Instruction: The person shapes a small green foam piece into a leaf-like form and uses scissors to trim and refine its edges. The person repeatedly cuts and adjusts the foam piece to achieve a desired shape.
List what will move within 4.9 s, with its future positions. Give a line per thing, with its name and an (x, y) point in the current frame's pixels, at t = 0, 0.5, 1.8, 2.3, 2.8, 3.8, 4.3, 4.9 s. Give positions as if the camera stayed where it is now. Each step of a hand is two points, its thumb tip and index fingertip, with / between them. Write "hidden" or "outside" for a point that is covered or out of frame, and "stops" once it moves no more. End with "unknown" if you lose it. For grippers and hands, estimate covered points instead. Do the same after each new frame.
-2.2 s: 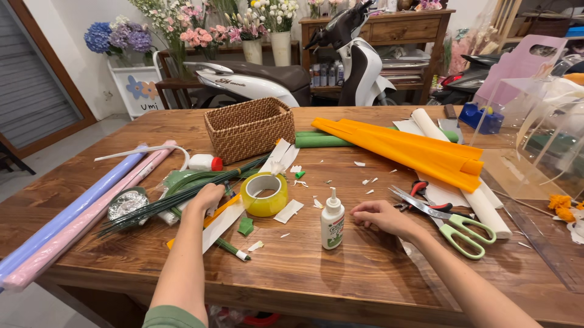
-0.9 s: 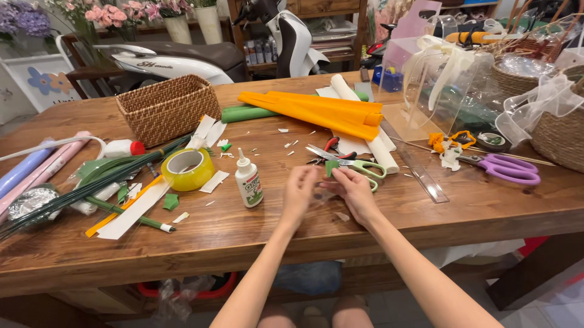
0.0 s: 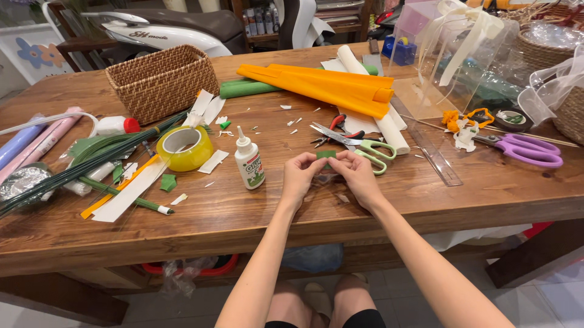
small green foam piece: (326, 157) (327, 159) (326, 160) (330, 172) (328, 174) (330, 171) (330, 166) (332, 166)

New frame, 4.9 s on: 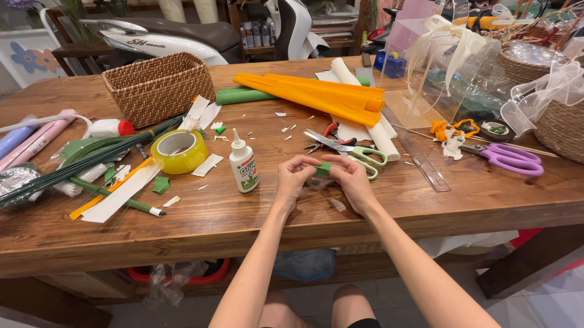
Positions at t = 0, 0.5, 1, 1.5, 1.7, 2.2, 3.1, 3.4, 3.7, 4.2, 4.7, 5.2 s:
left hand: (315, 171)/(319, 161) (314, 172)/(321, 163) (310, 154)/(312, 153) (317, 162)/(317, 161) (315, 161)/(318, 161) (311, 157)/(317, 159) (317, 161)/(316, 156) (318, 163)/(316, 158) (315, 163)/(315, 157) (320, 164)/(317, 168) stops
right hand: (325, 170)/(322, 156) (328, 167)/(323, 153) (326, 167)/(327, 151) (329, 159)/(327, 149) (330, 157)/(322, 153) (327, 160)/(325, 153) (324, 162)/(321, 159) (321, 165)/(319, 162) (324, 164)/(322, 161) (324, 163)/(320, 162) (327, 162)/(323, 161) (322, 163)/(318, 162)

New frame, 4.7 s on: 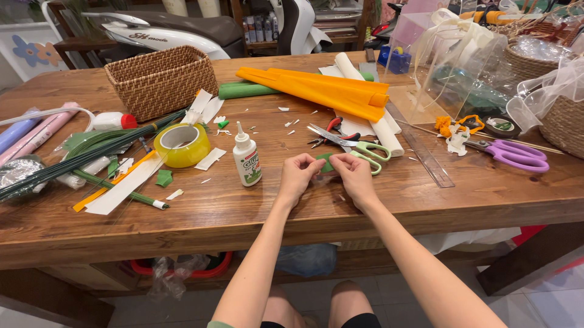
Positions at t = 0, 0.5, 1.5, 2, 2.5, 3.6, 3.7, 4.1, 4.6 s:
small green foam piece: (325, 162) (326, 166) (326, 166) (326, 166) (321, 162) (307, 155) (307, 156) (314, 146) (317, 144)
scissors with light green handles: (350, 146) (350, 146) (350, 146) (350, 146) (350, 146) (340, 149) (339, 149) (350, 168) (340, 181)
left hand: (325, 160)/(321, 165) (327, 158)/(323, 166) (328, 152)/(326, 169) (327, 157)/(325, 168) (318, 154)/(318, 166) (310, 153)/(311, 152) (310, 153)/(311, 151) (315, 142)/(315, 144) (323, 139)/(320, 140)
right hand: (331, 158)/(327, 156) (326, 158)/(322, 157) (329, 158)/(326, 158) (331, 157)/(327, 156) (327, 156)/(323, 154) (352, 161)/(355, 145) (351, 172)/(349, 150) (339, 189)/(336, 178) (341, 188)/(324, 183)

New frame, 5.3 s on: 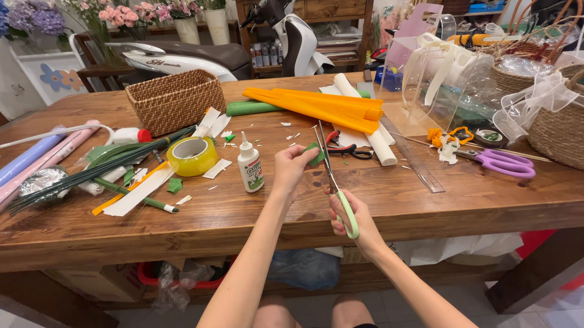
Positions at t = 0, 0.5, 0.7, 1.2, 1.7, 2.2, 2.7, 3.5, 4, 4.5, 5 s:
right hand: (331, 194)/(324, 192) (340, 196)/(327, 196) (340, 197)/(328, 198) (337, 199)/(329, 198) (337, 199)/(330, 199) (341, 193)/(327, 196) (338, 190)/(329, 194) (336, 192)/(330, 194) (343, 187)/(331, 195) (345, 186)/(338, 199) (343, 187)/(336, 198)

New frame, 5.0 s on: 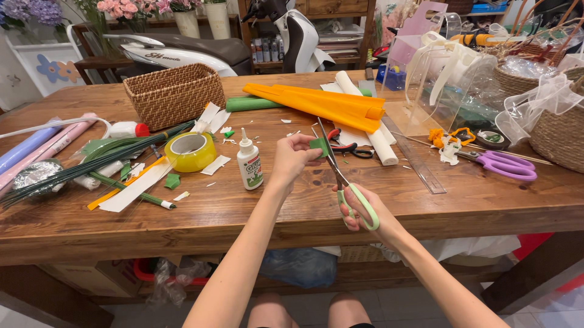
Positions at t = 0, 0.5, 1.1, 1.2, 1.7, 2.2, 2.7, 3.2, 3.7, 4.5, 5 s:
small green foam piece: (318, 147) (319, 147) (318, 147) (318, 145) (319, 143) (320, 143) (323, 134) (324, 139) (323, 135) (332, 139) (327, 133)
scissors with light green handles: (342, 181) (341, 181) (342, 181) (341, 180) (340, 179) (341, 179) (342, 171) (342, 170) (341, 168) (363, 131) (358, 132)
left hand: (322, 151)/(318, 141) (323, 151)/(319, 141) (321, 150)/(318, 141) (322, 149)/(317, 140) (321, 147)/(316, 139) (322, 146)/(316, 137) (326, 139)/(322, 138) (328, 143)/(325, 144) (325, 141)/(324, 142) (332, 145)/(331, 144) (331, 137)/(330, 138)
right hand: (343, 185)/(335, 196) (340, 185)/(337, 196) (341, 185)/(335, 195) (343, 182)/(335, 193) (338, 181)/(334, 193) (335, 180)/(333, 192) (336, 173)/(335, 183) (337, 173)/(332, 183) (345, 169)/(332, 180) (339, 145)/(349, 132) (336, 151)/(348, 134)

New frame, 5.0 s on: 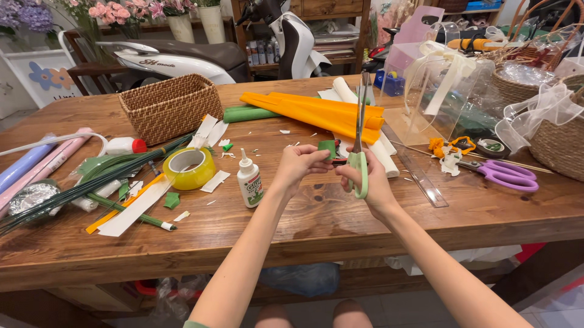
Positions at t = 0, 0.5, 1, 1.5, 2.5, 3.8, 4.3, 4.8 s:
small green foam piece: (327, 149) (331, 156) (329, 147) (321, 134) (322, 134) (326, 135) stops
scissors with light green handles: (358, 149) (357, 146) (354, 149) (341, 166) stops
left hand: (331, 153)/(329, 154) (335, 160)/(334, 160) (328, 151)/(327, 151) (323, 139)/(322, 137) (326, 138)/(324, 137) (329, 139)/(328, 139) stops
right hand: (336, 168)/(347, 150) (335, 165)/(346, 146) (353, 153)/(341, 157) (346, 167)/(328, 172) (347, 168)/(329, 175) (350, 170)/(330, 171) (344, 168)/(330, 176) (345, 168)/(330, 175)

